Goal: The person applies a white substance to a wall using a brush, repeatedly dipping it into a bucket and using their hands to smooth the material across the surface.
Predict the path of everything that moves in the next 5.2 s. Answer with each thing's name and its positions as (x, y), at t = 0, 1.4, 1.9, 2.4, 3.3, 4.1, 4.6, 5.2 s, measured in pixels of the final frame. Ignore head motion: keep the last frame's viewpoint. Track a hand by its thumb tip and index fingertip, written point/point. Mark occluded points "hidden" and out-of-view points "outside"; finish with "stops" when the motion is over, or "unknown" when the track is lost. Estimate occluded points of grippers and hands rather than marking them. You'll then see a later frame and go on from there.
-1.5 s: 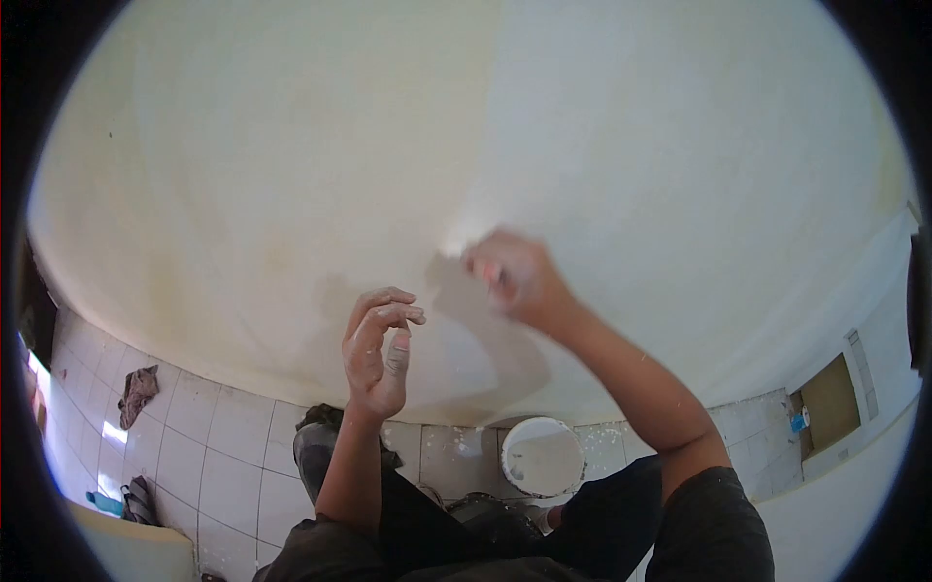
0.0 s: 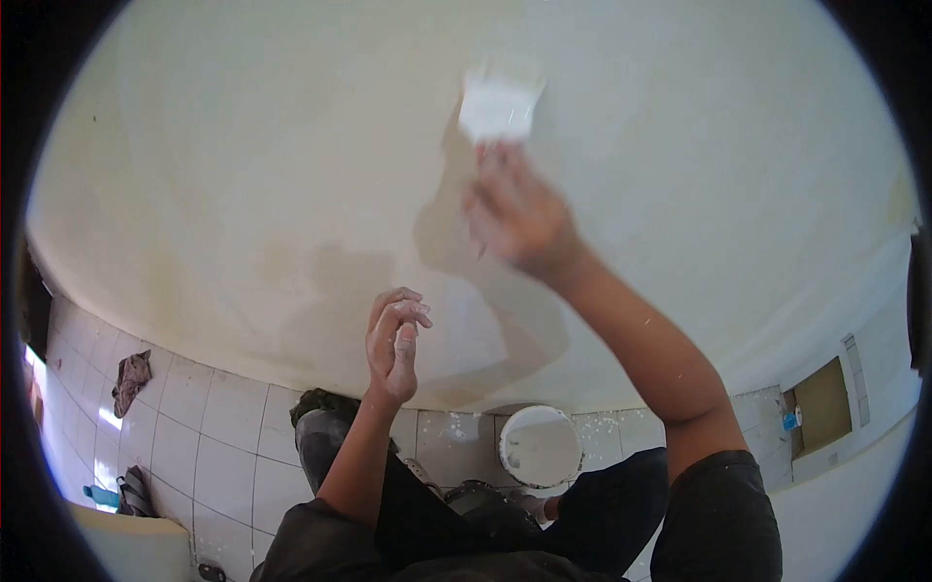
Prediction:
white paint-covered brush: (495, 125) (471, 283) (542, 119) (478, 280) (520, 291) (507, 329) (593, 208) (490, 365)
left hand: (411, 326)/(423, 312) (419, 337)/(428, 319) (421, 338)/(430, 319) (421, 336)/(428, 318) (428, 332)/(437, 319) stops
right hand: (479, 205)/(476, 189) (474, 338)/(460, 321) (543, 180)/(530, 147) (491, 328)/(477, 305) (535, 332)/(516, 309) (511, 375)/(498, 361) (585, 283)/(584, 252) (489, 401)/(479, 389)

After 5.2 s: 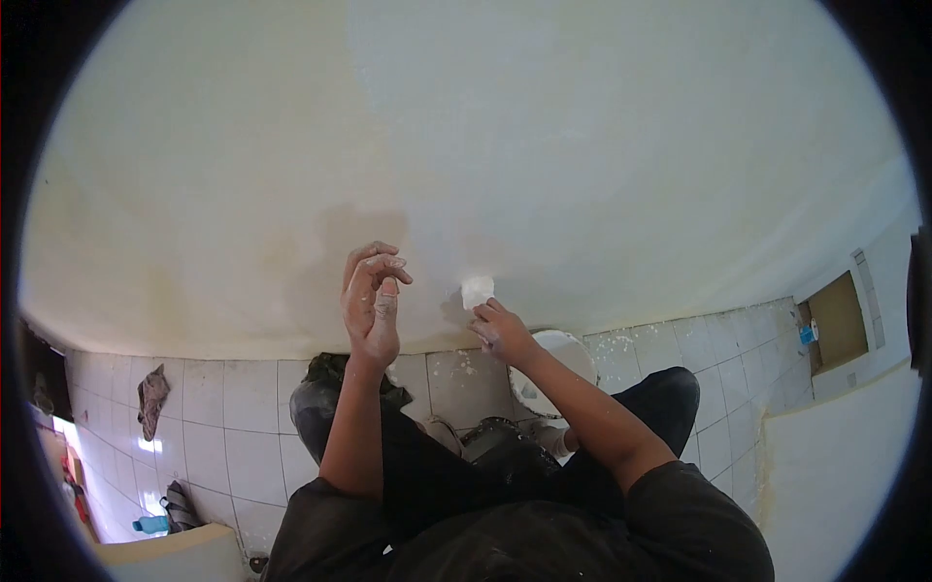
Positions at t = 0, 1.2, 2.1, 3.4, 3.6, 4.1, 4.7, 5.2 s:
white paint-covered brush: (479, 298) (482, 298) (494, 373) (429, 323) (433, 314) (417, 192) (432, 284) (456, 150)
left hand: (392, 279)/(399, 263) (388, 278)/(393, 260) (422, 295)/(429, 281) (451, 344)/(458, 354) (437, 338)/(446, 342) (420, 221)/(437, 233) (429, 304)/(436, 318) (452, 180)/(457, 209)
right hand: (484, 337)/(472, 326) (479, 338)/(477, 329) (496, 364)/(498, 364) (440, 353)/(454, 330) (474, 351)/(476, 337) (558, 332)/(552, 330) (543, 349)/(540, 346) (535, 346)/(532, 346)

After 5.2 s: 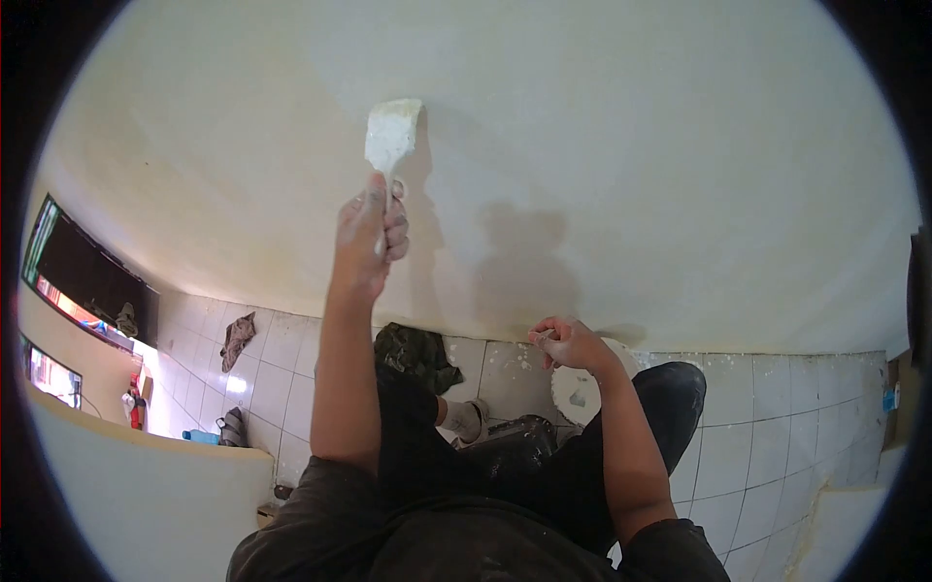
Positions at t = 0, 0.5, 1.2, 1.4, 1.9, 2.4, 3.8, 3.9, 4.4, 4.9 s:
white paint-covered brush: (387, 150) (467, 316) (409, 148) (452, 228) (469, 285) (431, 167) (448, 199) (466, 222) (488, 305) (460, 199)
left hand: (378, 173)/(399, 195) (461, 311)/(468, 325) (392, 171)/(419, 191) (451, 243)/(465, 258) (465, 289)/(470, 303) (419, 191)/(441, 217) (442, 224)/(456, 244) (461, 240)/(472, 261) (484, 307)/(489, 323) (446, 216)/(458, 240)
right hand: (530, 337)/(535, 339) (527, 338)/(532, 340) (527, 339)/(532, 340) (532, 339)/(537, 339) (528, 339)/(534, 338) (528, 343)/(537, 340) (534, 350)/(545, 343) (534, 351)/(545, 343) (541, 351)/(554, 343) (554, 344)/(562, 333)

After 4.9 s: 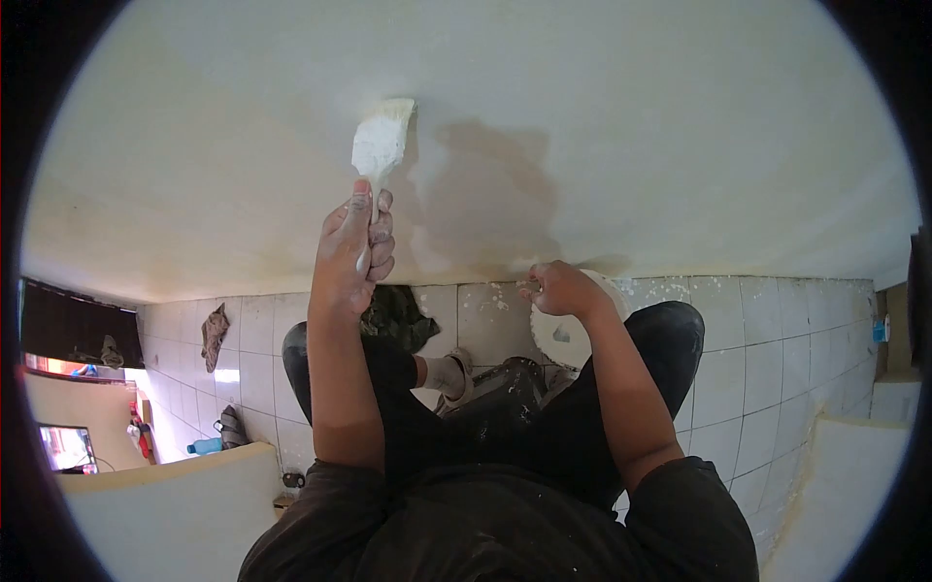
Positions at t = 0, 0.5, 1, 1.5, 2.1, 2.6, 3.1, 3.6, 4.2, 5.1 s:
white paint-covered brush: (377, 156) (434, 236) (308, 114) (410, 254) (363, 188) (429, 284) (319, 159) (450, 264) (400, 199) (445, 214)
left hand: (362, 182)/(385, 206) (426, 250)/(437, 266) (305, 142)/(343, 158) (408, 263)/(418, 276) (365, 208)/(388, 222) (430, 289)/(439, 304) (315, 191)/(349, 212) (449, 277)/(458, 295) (386, 215)/(395, 232) (437, 216)/(442, 235)
right hand: (525, 294)/(533, 280) (529, 298)/(540, 282) (488, 274)/(482, 241) (478, 287)/(467, 263) (485, 284)/(479, 263) (490, 284)/(485, 269) (498, 282)/(493, 266) (509, 288)/(507, 274) (518, 274)/(515, 258) (563, 276)/(562, 268)

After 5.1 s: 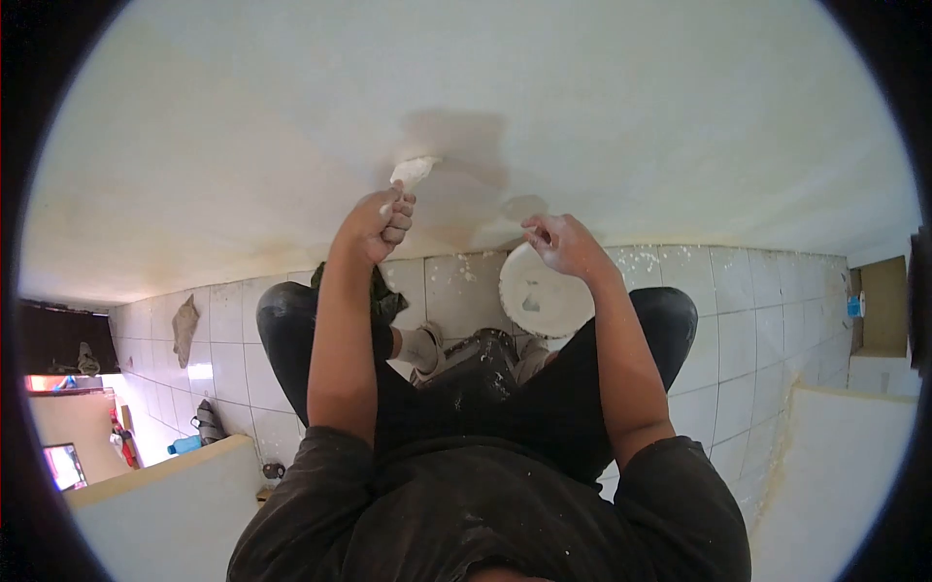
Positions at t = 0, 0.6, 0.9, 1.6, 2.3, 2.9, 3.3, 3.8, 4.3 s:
white paint-covered brush: (408, 176) (391, 116) (426, 186) (433, 113) (501, 217) (563, 187) (552, 128) (531, 198) (565, 90)
left hand: (400, 178)/(406, 197) (389, 135)/(410, 169) (423, 192)/(433, 219) (435, 138)/(450, 169) (513, 261)/(514, 254) (482, 303)/(475, 251) (470, 288)/(462, 253) stops
right hand: (529, 235)/(528, 228) (499, 244)/(498, 233) (504, 250)/(503, 239) (511, 251)/(508, 238) (502, 239)/(494, 264) (553, 214)/(551, 216) (536, 150)/(528, 151) (537, 199)/(532, 212) (574, 113)/(558, 147)

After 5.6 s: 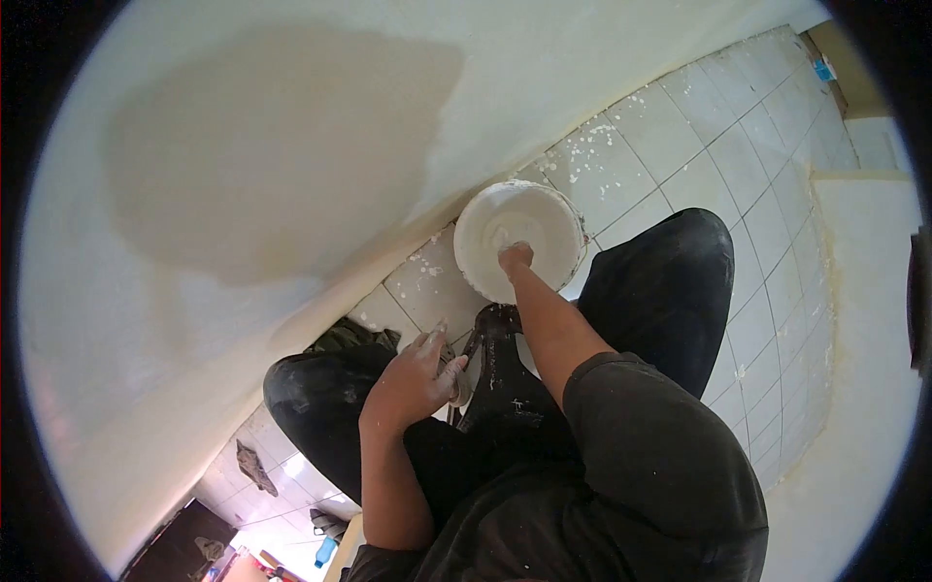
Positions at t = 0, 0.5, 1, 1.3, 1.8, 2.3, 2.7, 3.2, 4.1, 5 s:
white paint-covered brush: (504, 243) (503, 242) (486, 248) (476, 230) (483, 196) (546, 135) hidden hidden hidden hidden
left hand: (463, 361)/(438, 325) (458, 352)/(444, 319) (459, 356)/(439, 321) (440, 356)/(425, 320) (404, 315)/(411, 295) (365, 386)/(360, 365) unknown
right hand: (499, 252)/(508, 249) (501, 243)/(504, 242) (484, 248)/(491, 250) (472, 232)/(481, 236) (549, 182)/(518, 192) (693, 192)/(639, 157) unknown

